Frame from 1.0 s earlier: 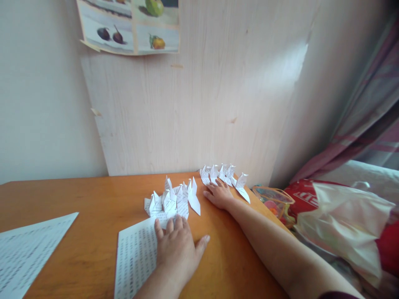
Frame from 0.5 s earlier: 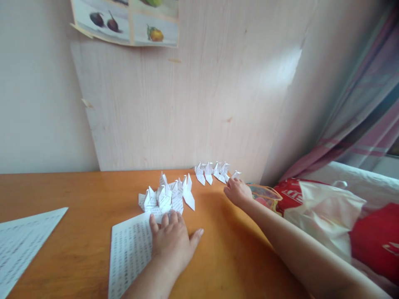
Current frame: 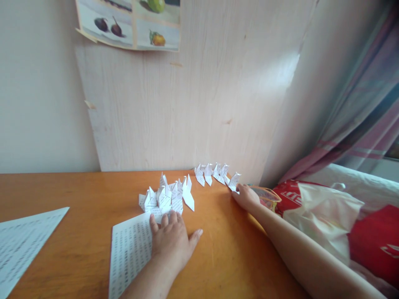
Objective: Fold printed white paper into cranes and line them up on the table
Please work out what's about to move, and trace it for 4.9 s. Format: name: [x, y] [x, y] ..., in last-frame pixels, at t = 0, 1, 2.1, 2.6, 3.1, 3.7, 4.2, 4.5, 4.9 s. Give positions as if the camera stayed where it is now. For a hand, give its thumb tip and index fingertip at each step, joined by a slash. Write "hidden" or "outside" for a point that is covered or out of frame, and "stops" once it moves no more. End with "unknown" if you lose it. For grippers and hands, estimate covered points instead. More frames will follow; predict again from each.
white paper crane: [234, 183] [237, 175] [192, 174] stops
white paper crane: [188, 191] [188, 191] [188, 191] [188, 191] [188, 191] [188, 191] [189, 195] [214, 206] [242, 205]
right hand: [235, 192]/[237, 192] [240, 181]/[242, 186] [194, 186]/[195, 186] [192, 190]/[194, 193] [191, 187]/[194, 189] [196, 187]/[194, 186] [193, 215]/[195, 217] [220, 233]/[217, 233] [249, 224]/[246, 225]

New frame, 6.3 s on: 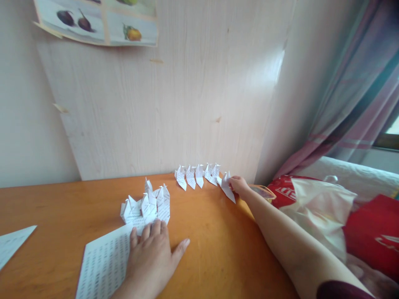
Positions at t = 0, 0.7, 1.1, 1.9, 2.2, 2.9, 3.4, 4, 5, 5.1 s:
white paper crane: [163, 203] [163, 203] [163, 203] [205, 190] [211, 190] [207, 189] [209, 192] stops
white paper crane: [149, 207] [149, 207] [149, 207] [149, 207] [149, 207] [149, 207] [149, 207] [149, 207] [169, 212] [172, 211]
left hand: [183, 240]/[165, 224] [185, 239]/[168, 223] [185, 240]/[172, 223] [184, 241]/[174, 219] [185, 240]/[175, 220] [184, 240]/[174, 222] [183, 240]/[174, 222] [183, 240]/[174, 223] [187, 248]/[193, 228] [187, 248]/[193, 229]
right hand: [228, 183]/[229, 184] [221, 178]/[220, 176] [179, 206]/[179, 198] [212, 181]/[211, 183] [217, 180]/[216, 185] [210, 204]/[213, 206] [210, 204]/[215, 206] [211, 203]/[217, 206] [178, 204]/[178, 196] [179, 202]/[177, 200]

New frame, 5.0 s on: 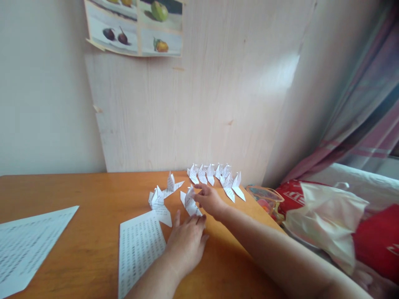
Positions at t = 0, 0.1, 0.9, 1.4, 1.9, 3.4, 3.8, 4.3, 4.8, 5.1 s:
white paper crane: [190, 201] [191, 202] [216, 186] stops
white paper crane: [171, 184] [171, 184] [171, 184] [171, 184] [171, 184] [171, 184] [171, 184] [169, 185] [177, 183] [189, 183]
right hand: [194, 196]/[193, 190] [195, 195]/[193, 194] [217, 177]/[217, 179] [223, 186]/[223, 176] [216, 203]/[220, 203] [216, 202]/[221, 200] [211, 201]/[210, 196] [174, 187]/[178, 182] [183, 182]/[183, 185] [196, 181]/[195, 184]

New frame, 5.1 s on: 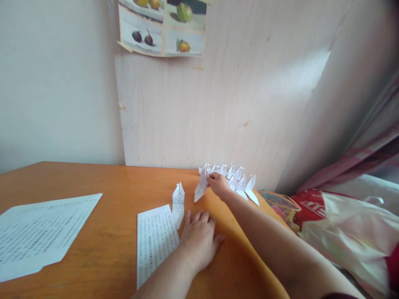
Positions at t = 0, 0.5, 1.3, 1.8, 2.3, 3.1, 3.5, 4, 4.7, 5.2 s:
white paper crane: [203, 181] [213, 192] [217, 203] [222, 213] [223, 209] [224, 184] [224, 186] [227, 188] stops
left hand: [223, 236]/[217, 222] [220, 230]/[216, 221] [217, 229]/[212, 219] [217, 229]/[214, 222] [215, 227]/[209, 207] [213, 228]/[209, 210] [214, 228]/[210, 211] [214, 227]/[209, 211] [214, 228]/[209, 214] [214, 227]/[211, 214]
right hand: [208, 180]/[207, 183] [216, 188]/[215, 190] [229, 213]/[228, 215] [234, 215]/[227, 208] [225, 200]/[224, 202] [222, 176]/[222, 177] [226, 183]/[224, 179] [219, 203]/[224, 205] stops

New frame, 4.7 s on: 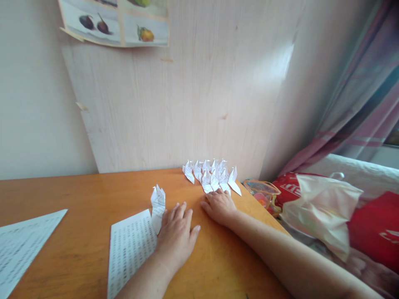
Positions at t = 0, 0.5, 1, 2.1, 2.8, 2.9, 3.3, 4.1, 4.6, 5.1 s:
white paper crane: [158, 203] [158, 203] [158, 196] [173, 190] [196, 183] stops
printed white paper sheet: [134, 252] [134, 252] [134, 252] [134, 252] [134, 252] [134, 252] [134, 252] [134, 266] [131, 263] [137, 253]
left hand: [196, 226]/[192, 212] [196, 226]/[193, 212] [161, 197]/[162, 197] [151, 196]/[150, 198] [156, 196]/[154, 198] [156, 196]/[154, 199] [157, 196]/[154, 198] [159, 196]/[157, 197] [158, 193]/[158, 194] [163, 195]/[164, 197]
right hand: [202, 202]/[208, 202] [203, 201]/[206, 200] [199, 208]/[196, 205] [178, 178]/[178, 180] [197, 171]/[196, 172] [197, 171]/[197, 171] [199, 167]/[197, 163] [192, 234]/[192, 226] [189, 234]/[192, 224] [188, 233]/[192, 222]

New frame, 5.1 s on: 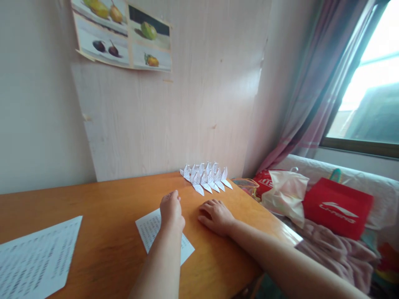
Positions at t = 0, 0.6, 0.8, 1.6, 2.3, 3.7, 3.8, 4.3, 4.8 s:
printed white paper sheet: [164, 238] [164, 244] [164, 243] [164, 247] [173, 238] [182, 222] stops
left hand: [178, 192]/[177, 193] [166, 187]/[163, 188] [150, 186]/[148, 186] [166, 209]/[159, 207] [166, 214]/[155, 216] [182, 226]/[168, 209] [181, 226]/[167, 209] [175, 226]/[161, 210] [168, 222]/[157, 212]
right hand: [200, 219]/[200, 212] [200, 218]/[201, 212] [200, 218]/[202, 213] [200, 218]/[202, 214] [187, 256]/[180, 237] [192, 235]/[191, 230] stops

